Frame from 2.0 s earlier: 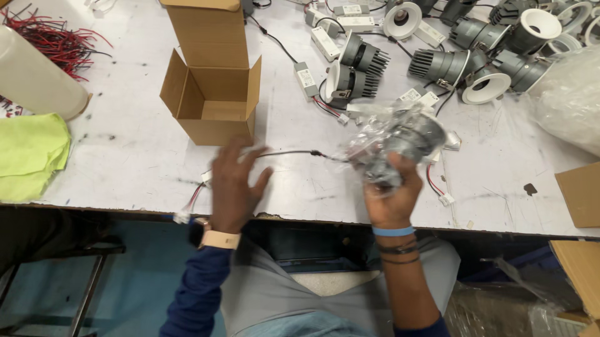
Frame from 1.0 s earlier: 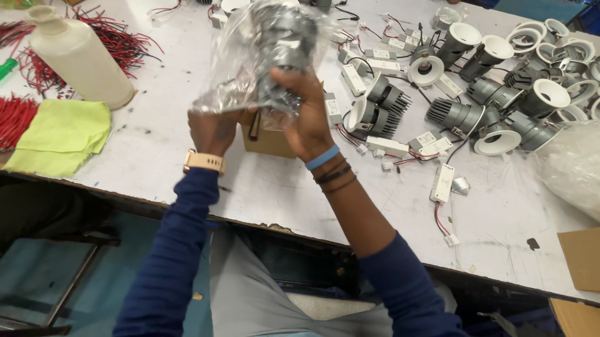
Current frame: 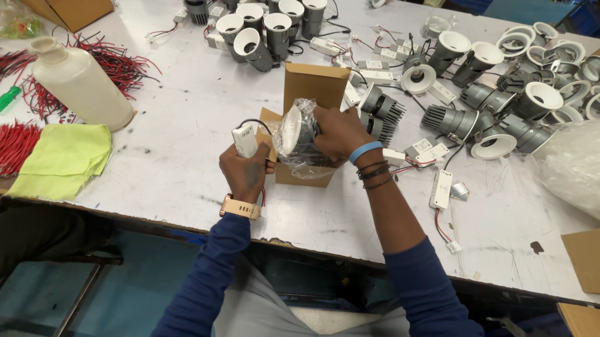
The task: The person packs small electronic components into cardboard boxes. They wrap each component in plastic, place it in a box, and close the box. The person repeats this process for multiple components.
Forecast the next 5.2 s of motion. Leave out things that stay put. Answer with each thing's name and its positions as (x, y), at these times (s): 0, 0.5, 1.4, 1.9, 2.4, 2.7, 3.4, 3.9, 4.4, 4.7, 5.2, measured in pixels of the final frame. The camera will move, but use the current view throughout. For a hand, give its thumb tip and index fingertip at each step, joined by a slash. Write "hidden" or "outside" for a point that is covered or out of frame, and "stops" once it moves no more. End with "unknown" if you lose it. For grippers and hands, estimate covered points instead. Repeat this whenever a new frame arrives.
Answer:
small brown cardboard box: (307, 157) (307, 157) (307, 157) (307, 157) (307, 157) (307, 157) (330, 154) stops
grey spotlight in plastic wrap: (305, 136) (314, 142) (320, 156) hidden hidden hidden (332, 157) (332, 157) (338, 159) (341, 163) (333, 162)
white LED driver with wires: (245, 141) (261, 146) (309, 148) (320, 145) (319, 147) (320, 147) (344, 129) (329, 133) (329, 133) (324, 138) (328, 140)
left hand: (266, 141)/(266, 146) (277, 146)/(277, 151) (312, 159)/(310, 137) (326, 156)/(322, 137) (326, 156)/(325, 138) (327, 153)/(324, 137) (338, 141)/(338, 122) (312, 136)/(324, 130) (332, 164)/(330, 150) (342, 193)/(329, 154) (286, 128)/(287, 122)
right hand: (325, 139)/(323, 128) (325, 142)/(321, 121) (317, 161)/(311, 131) (319, 159)/(312, 133) (320, 158)/(312, 135) (321, 157)/(316, 133) (312, 188)/(323, 178) (343, 141)/(338, 128) (341, 141)/(341, 129) (345, 141)/(338, 133) (361, 145)/(359, 133)

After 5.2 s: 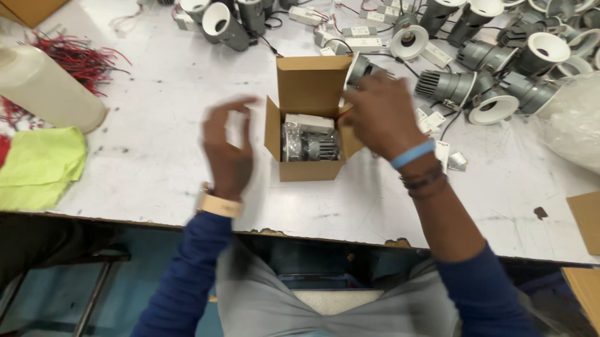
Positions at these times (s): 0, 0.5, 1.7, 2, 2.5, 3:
small brown cardboard box: (310, 140) (314, 147) (311, 148) (313, 144) (312, 154) (323, 155)
left hand: (257, 117)/(258, 109) (315, 145)/(301, 93) (311, 144)/(287, 102) (310, 168)/(307, 152) (308, 170)/(301, 160) (313, 169)/(306, 145)
right hand: (346, 125)/(342, 111) (333, 147)/(331, 147) (327, 158)/(325, 139) (346, 154)/(352, 139) (349, 171)/(346, 163) (342, 185)/(348, 168)

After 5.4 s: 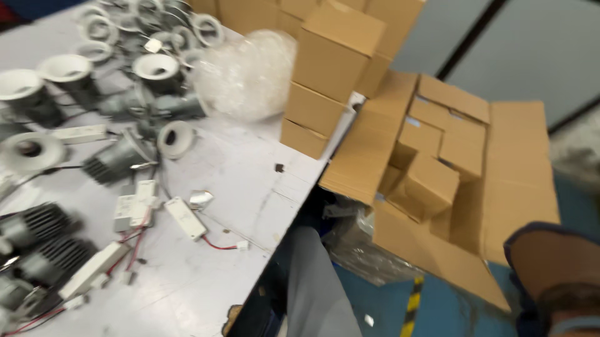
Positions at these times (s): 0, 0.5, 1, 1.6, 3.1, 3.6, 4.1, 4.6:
small brown cardboard box: (425, 187) (425, 187) (421, 193) outside outside outside outside outside
right hand: (348, 225)/(349, 188) (443, 181)/(445, 148) (413, 211)/(433, 164) outside outside outside outside outside

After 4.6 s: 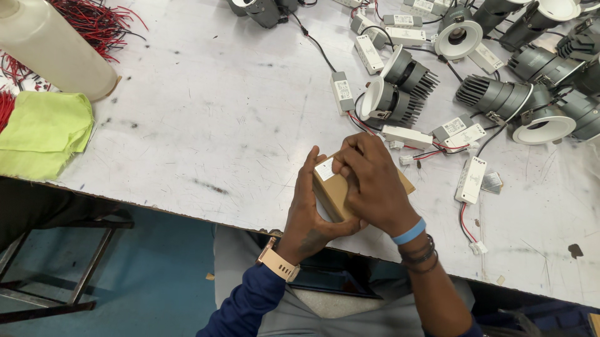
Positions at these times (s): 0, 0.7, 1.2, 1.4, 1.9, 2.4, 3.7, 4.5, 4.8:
small brown cardboard box: (345, 189) (346, 187) (348, 185) (347, 186) (360, 181) (374, 177) (353, 210) (343, 183) (327, 181)
small silver sticker: (324, 169) (327, 170) (327, 166) (323, 167) (344, 170) (412, 152) hidden hidden hidden
left hand: (363, 225)/(312, 148) (365, 221)/(312, 145) (361, 218)/(310, 143) (361, 219)/(309, 143) (373, 222)/(333, 140) (370, 214)/(343, 137) (327, 151)/(333, 148) (343, 179)/(311, 101) (282, 156)/(266, 116)
right hand: (344, 167)/(342, 159) (348, 160)/(347, 153) (348, 150)/(350, 150) (340, 153)/(347, 150) (356, 164)/(362, 163) (435, 154)/(427, 152) (363, 224)/(390, 190) (389, 179)/(381, 172) (389, 189)/(386, 174)

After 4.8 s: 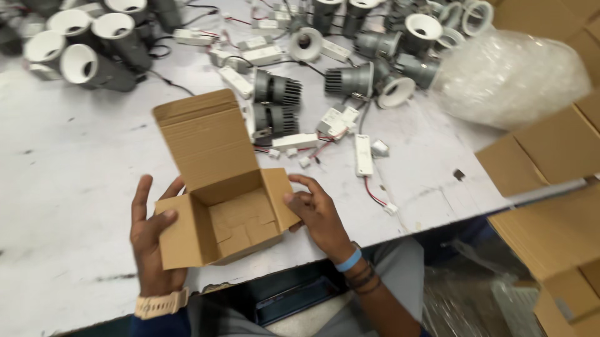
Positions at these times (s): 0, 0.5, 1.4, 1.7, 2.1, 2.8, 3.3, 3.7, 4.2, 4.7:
small brown cardboard box: (234, 215) (258, 210) (267, 204) (276, 212) (245, 209) (250, 196) (253, 198) (253, 199) stops
left hand: (173, 213)/(147, 179) (272, 253)/(219, 198) (286, 251)/(246, 208) (287, 256)/(233, 197) (261, 255)/(201, 197) (266, 246)/(201, 194) (269, 248)/(206, 193) (270, 247)/(207, 193) (270, 249)/(207, 194) (268, 248)/(208, 188)
right hand: (295, 197)/(290, 185) (392, 165)/(398, 164) (372, 261)/(365, 252) (348, 289)/(343, 285) (338, 163)/(334, 154) (299, 116)/(298, 103) (336, 134)/(334, 123) (339, 156)/(338, 149) (362, 132)/(369, 126) (378, 106)/(407, 83)

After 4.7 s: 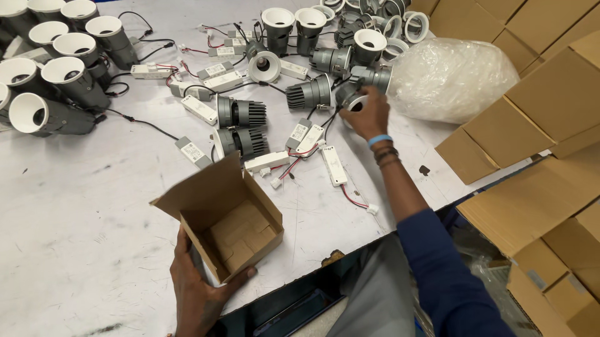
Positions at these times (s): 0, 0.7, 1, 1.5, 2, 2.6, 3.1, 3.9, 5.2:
small brown cardboard box: (228, 225) (228, 227) (227, 228) (204, 217) (211, 216) stops
grey spotlight with white rim: (352, 98) (303, 190) (303, 190) (303, 190) (303, 190) (303, 190) (303, 190) (300, 189) (316, 216)
small clear plastic bag: hidden hidden hidden hidden (405, 65) (291, 269) (325, 308) (328, 323) (327, 308)
left hand: (255, 269)/(184, 220) (254, 271)/(183, 224) (253, 270)/(184, 222) (237, 259)/(165, 229) (237, 271)/(162, 270) (281, 287)/(259, 260) (304, 303)/(310, 298) (308, 324)/(302, 330) (288, 267)/(301, 275)
right hand: (340, 114)/(363, 89) (358, 118)/(361, 117) (404, 69)/(410, 54) (402, 75)/(401, 71) (418, 69)/(420, 72) (325, 247)/(313, 235) (328, 281)/(320, 253) (306, 223)/(296, 177) (385, 275)/(349, 275)

